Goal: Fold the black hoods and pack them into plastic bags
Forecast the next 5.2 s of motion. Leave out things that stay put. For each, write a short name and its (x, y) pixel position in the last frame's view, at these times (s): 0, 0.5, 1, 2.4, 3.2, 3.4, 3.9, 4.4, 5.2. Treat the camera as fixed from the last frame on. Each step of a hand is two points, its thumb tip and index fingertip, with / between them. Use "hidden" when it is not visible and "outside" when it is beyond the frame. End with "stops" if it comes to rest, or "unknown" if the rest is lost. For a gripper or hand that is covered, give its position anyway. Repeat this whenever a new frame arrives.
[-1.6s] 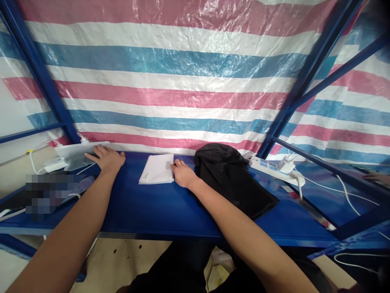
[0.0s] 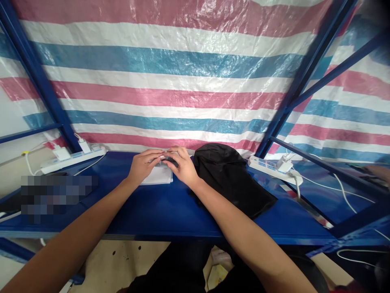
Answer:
black hood with orange logo: (166, 161) (167, 159) (169, 158) (168, 155) (187, 149) (186, 151) (180, 155) (179, 156) (168, 155)
translucent plastic bag: (165, 159) (166, 158) (170, 157) (167, 155) (146, 172) (147, 173) (152, 171) (160, 167) hidden
left hand: (162, 157)/(165, 156) (164, 159)/(167, 158) (160, 155)/(165, 155) (156, 148)/(161, 148) (150, 159)/(141, 155) (154, 164)/(148, 154) (163, 173)/(160, 163) (162, 183)/(163, 164) (160, 155)/(162, 148)
right hand: (167, 161)/(164, 153) (173, 158)/(168, 157) (189, 154)/(188, 154) unknown

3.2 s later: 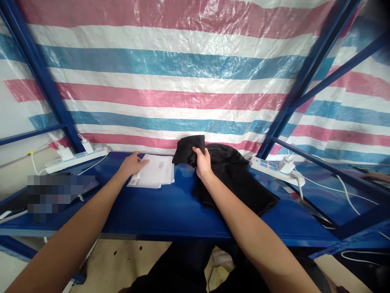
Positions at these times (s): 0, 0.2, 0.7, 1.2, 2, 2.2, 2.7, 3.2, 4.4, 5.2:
black hood with orange logo: (189, 150) (188, 151) (182, 155) (181, 156) (171, 156) (170, 171) (166, 164) (208, 163) (229, 177) (233, 181)
translucent plastic bag: (148, 172) (149, 173) (154, 172) (162, 167) hidden hidden hidden hidden hidden hidden
left hand: (152, 159)/(143, 155) (156, 164)/(150, 155) (165, 174)/(162, 164) (164, 183)/(165, 164) (163, 155)/(164, 148) (160, 153)/(164, 149) (151, 145)/(144, 132) (219, 236)/(201, 186) (210, 186)/(206, 172) (204, 193)/(204, 184)
right hand: (195, 147)/(198, 148) (188, 153)/(195, 151) (184, 158)/(190, 154) (182, 158)/(188, 155) (183, 149)/(180, 163) (178, 169)/(178, 171) (181, 177)/(175, 170) (216, 133)/(208, 131) (239, 156)/(243, 158) unknown

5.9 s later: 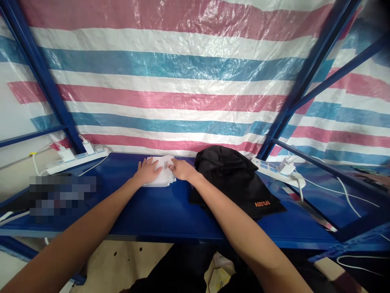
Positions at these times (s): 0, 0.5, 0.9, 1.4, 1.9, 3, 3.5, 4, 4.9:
stack of white plastic bags: (159, 172) (161, 168) (164, 152) (164, 155) (165, 155) (164, 154) (164, 154) (166, 155) (166, 159)
left hand: (162, 167)/(158, 161) (163, 161)/(156, 153) (163, 157)/(162, 155) (162, 153)/(158, 147) (162, 154)/(160, 149) (160, 152)/(158, 148) (162, 153)/(158, 148) (162, 155)/(159, 148) (163, 156)/(161, 151)

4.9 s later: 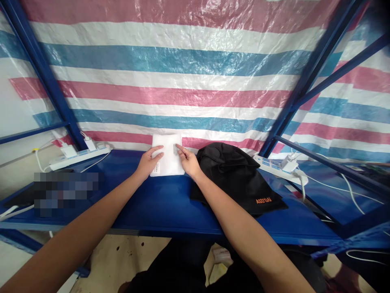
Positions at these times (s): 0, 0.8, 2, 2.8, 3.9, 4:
black hood with orange logo: (235, 177) (235, 177) (235, 177) (236, 177) (164, 180) (164, 179)
stack of white plastic bags: (167, 155) (161, 163) (149, 167) (119, 161) stops
left hand: (165, 153)/(163, 148) (153, 151)/(152, 147) (166, 163)/(164, 168) (136, 164)/(137, 162) (152, 161)/(151, 149) (151, 159)/(151, 149)
right hand: (180, 151)/(176, 145) (171, 161)/(167, 158) (168, 168)/(167, 168) (200, 154)/(207, 148) (181, 169)/(180, 168) (181, 169)/(179, 169)

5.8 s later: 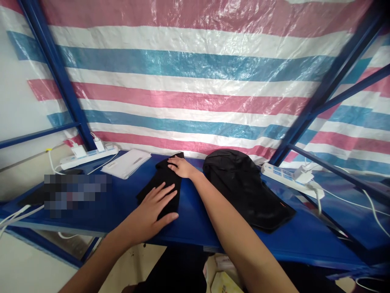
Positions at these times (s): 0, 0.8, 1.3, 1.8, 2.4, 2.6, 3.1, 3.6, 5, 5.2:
black hood with orange logo: (165, 184) (167, 201) (168, 198) (167, 200) (167, 176) (169, 173) (174, 178) (176, 182) (179, 166) (174, 161)
left hand: (174, 215)/(178, 192) (156, 239)/(176, 225) (156, 225)/(166, 213) (142, 239)/(159, 225) (156, 163)/(153, 155) (162, 160)/(156, 154) (177, 176)/(181, 167) (180, 187)/(184, 172) (177, 167)/(174, 161) (174, 163)/(172, 159)
right hand: (169, 166)/(165, 161) (169, 166)/(167, 163) (171, 167)/(168, 162) (186, 249)/(173, 224) (178, 162)/(178, 168) (177, 160)/(177, 165) (175, 175)/(173, 162) (181, 197)/(177, 166) (186, 165)/(192, 151) (183, 168)/(182, 154)

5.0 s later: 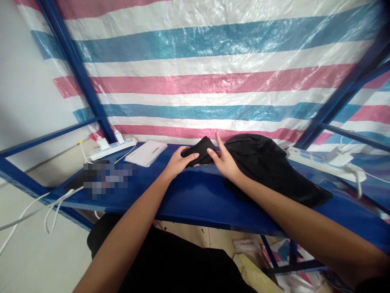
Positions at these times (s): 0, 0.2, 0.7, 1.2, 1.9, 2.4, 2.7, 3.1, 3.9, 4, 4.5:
black hood with orange logo: (200, 152) (195, 147) (206, 149) (207, 153) (206, 154) (206, 154) (206, 154) (206, 154) (206, 155) (206, 155) (201, 160)
left hand: (199, 153)/(193, 149) (195, 149)/(191, 147) (186, 151)/(187, 152) (153, 150)/(154, 152) (156, 151)/(156, 152) (160, 152)/(158, 153) (157, 153)/(157, 153) (155, 155)/(155, 151) (156, 159)/(158, 154) (155, 157)/(159, 154) (175, 153)/(176, 138)
right hand: (207, 151)/(212, 137) (205, 154)/(202, 140) (207, 154)/(210, 140) (207, 156)/(209, 143) (206, 158)/(208, 144) (206, 158)/(208, 145) (206, 158)/(208, 145) (206, 158)/(208, 145) (206, 158)/(207, 145) (206, 158)/(207, 145) (208, 166)/(198, 152)

